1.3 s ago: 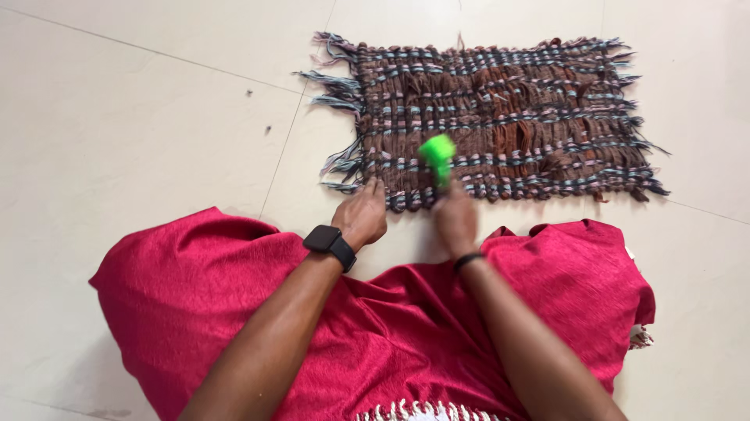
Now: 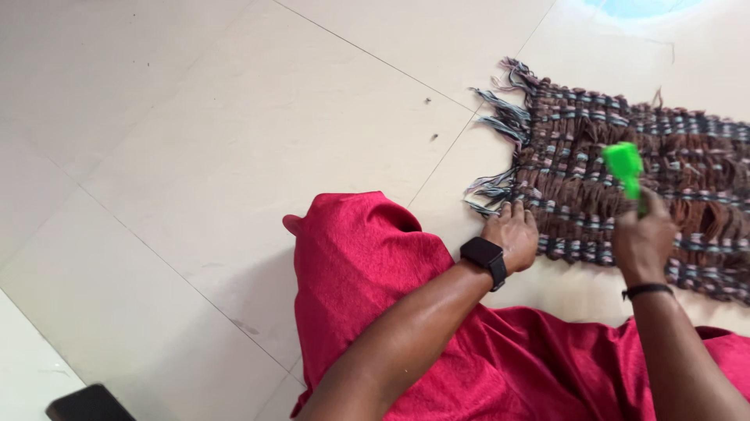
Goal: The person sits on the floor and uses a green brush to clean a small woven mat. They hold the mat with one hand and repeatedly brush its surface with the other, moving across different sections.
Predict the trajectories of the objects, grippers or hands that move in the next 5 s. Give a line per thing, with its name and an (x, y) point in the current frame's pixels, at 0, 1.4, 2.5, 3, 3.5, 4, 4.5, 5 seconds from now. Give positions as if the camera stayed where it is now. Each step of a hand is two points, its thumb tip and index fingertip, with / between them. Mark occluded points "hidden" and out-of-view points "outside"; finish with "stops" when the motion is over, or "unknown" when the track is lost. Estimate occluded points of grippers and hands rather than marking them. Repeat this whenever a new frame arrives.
green hand brush: (628, 175) (564, 181) (639, 186) (623, 173) (680, 143) (626, 124) (564, 119) (507, 100)
brown woven fringed mat: (650, 189) (650, 189) (650, 189) (650, 189) (679, 159) (672, 152) (660, 149) (664, 139)
left hand: (523, 241)/(522, 211) (520, 250)/(521, 226) (501, 246)/(508, 218) (513, 167)/(509, 161) (512, 191)/(519, 123) (516, 193)/(515, 118) (516, 192)/(514, 117) (519, 190)/(520, 114)
right hand: (637, 205)/(636, 185) (578, 210)/(579, 190) (629, 210)/(630, 196) (621, 194)/(621, 184) (677, 157)/(680, 153) (627, 141)/(619, 139) (574, 145)/(566, 141) (539, 111)/(527, 110)

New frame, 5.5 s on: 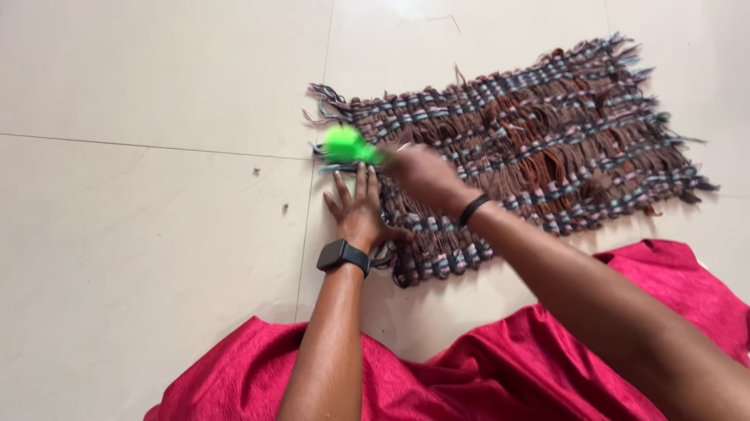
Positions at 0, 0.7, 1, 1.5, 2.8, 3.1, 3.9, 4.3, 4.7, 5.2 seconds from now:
green hand brush: (356, 150) (453, 163) (517, 149) (537, 166) (570, 246) (598, 235) (593, 196) (612, 203) (530, 237) (487, 226)
brown woven fringed mat: (502, 164) (525, 164) (535, 165) (549, 171) (544, 198) (539, 195) (525, 192) (523, 171) (527, 189) (541, 193)
left hand: (409, 242)/(368, 168) (404, 247)/(362, 175) (393, 240)/(367, 176) (399, 245)/(375, 205) (507, 277)/(492, 227) (489, 259)/(472, 216) (458, 258)/(461, 211) (453, 241)/(455, 196) (466, 252)/(460, 212) (489, 262)/(451, 201)
right hand: (394, 156)/(379, 156) (470, 188)/(461, 184) (530, 179)/(519, 169) (550, 192)/(545, 188) (585, 272)/(579, 260) (638, 254)/(625, 244) (605, 224)/(594, 224) (634, 233)/(622, 233) (577, 252)/(560, 246) (524, 238)/(520, 248)

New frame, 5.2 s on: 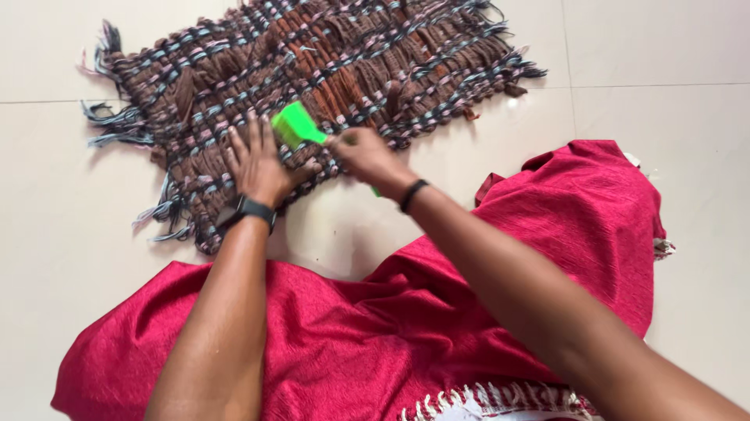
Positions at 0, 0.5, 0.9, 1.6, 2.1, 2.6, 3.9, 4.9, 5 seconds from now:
green hand brush: (308, 131) (385, 83) (479, 66) (455, 18) (455, 15) outside (490, 33) (513, 46) (540, 15)
brown woven fringed mat: (311, 82) (296, 78) (310, 72) (310, 80) (327, 79) (310, 69) (307, 50) stops
left hand: (317, 166)/(261, 112) (290, 118)/(262, 82) (300, 122)/(272, 89) (305, 134)/(279, 96) (312, 130)/(289, 96) (365, 109)/(329, 80) (440, 55)/(416, 7) (433, 62)/(411, 18) (431, 63)/(410, 19)
right hand: (345, 135)/(349, 147) (406, 101)/(410, 120) (494, 76)/(491, 91) (465, 52)/(460, 65) (472, 35)/(471, 53) (482, 30)/(477, 45) (537, 28)/(531, 43) (539, 37)/(539, 53) (548, 24)/(548, 43)

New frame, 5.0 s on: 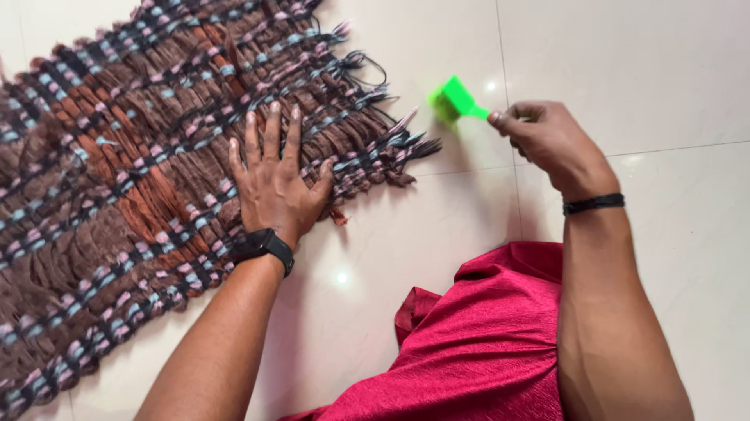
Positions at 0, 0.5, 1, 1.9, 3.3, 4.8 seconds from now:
green hand brush: (468, 105) (374, 101) (368, 97) (331, 133) (313, 115) (348, 61)
left hand: (327, 160)/(293, 106) (328, 155)/(276, 103) (324, 160)/(271, 104) (332, 156)/(267, 108) (323, 158)/(263, 113) (327, 179)/(272, 134)
right hand: (477, 121)/(481, 140) (424, 124)/(413, 126) (393, 108)/(394, 122) (373, 124)/(376, 133) (356, 109)/(358, 118) (370, 77)/(378, 91)

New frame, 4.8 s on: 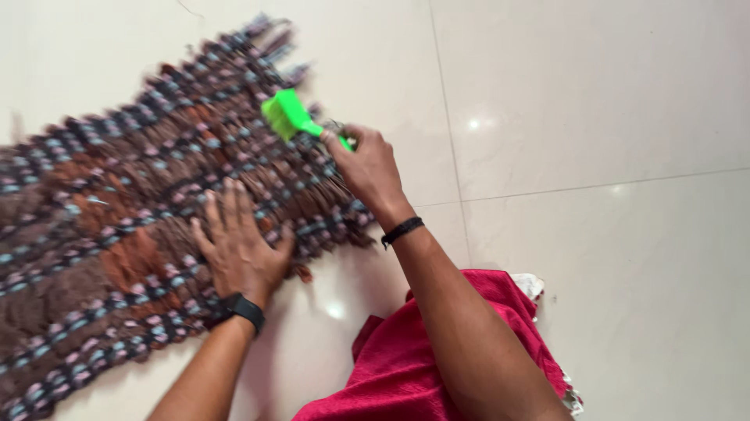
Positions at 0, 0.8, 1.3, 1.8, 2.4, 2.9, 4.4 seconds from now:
green hand brush: (302, 120) (311, 116) (260, 149) (225, 197) (303, 121) (288, 125) (316, 72)
left hand: (288, 223)/(236, 183) (280, 241)/(230, 196) (281, 241)/(232, 196) (280, 242)/(231, 199) (279, 242)/(230, 198) (281, 242)/(232, 197) (248, 190)/(187, 144)
right hand: (321, 134)/(332, 144) (316, 136)/(326, 150) (287, 157)/(297, 166) (255, 181)/(272, 181) (305, 139)/(315, 148) (307, 142)/(319, 151) (316, 85)/(329, 99)

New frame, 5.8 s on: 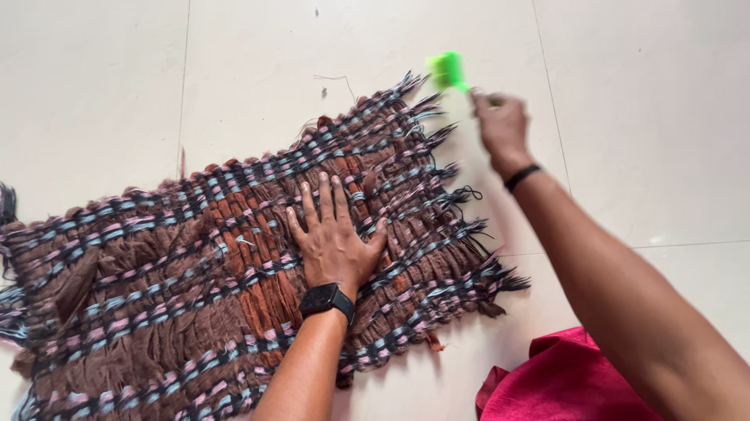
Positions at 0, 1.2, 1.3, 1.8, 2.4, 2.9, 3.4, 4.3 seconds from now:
green hand brush: (455, 80) (470, 113) (409, 167) (410, 215) (423, 188) (422, 221) (477, 174) (440, 241)
left hand: (383, 221)/(332, 176) (384, 219)/(336, 174) (385, 218)/(337, 174) (390, 222)/(341, 181) (379, 262)/(341, 221) (379, 260)/(344, 220) (380, 262)/(347, 221) (369, 261)/(342, 218)
right hand: (461, 94)/(463, 116) (489, 142)/(481, 158) (456, 164)/(455, 174) (439, 225)/(438, 245) (454, 201)/(455, 217) (456, 202)/(458, 210) (492, 186)/(498, 197) (473, 237)/(476, 243)

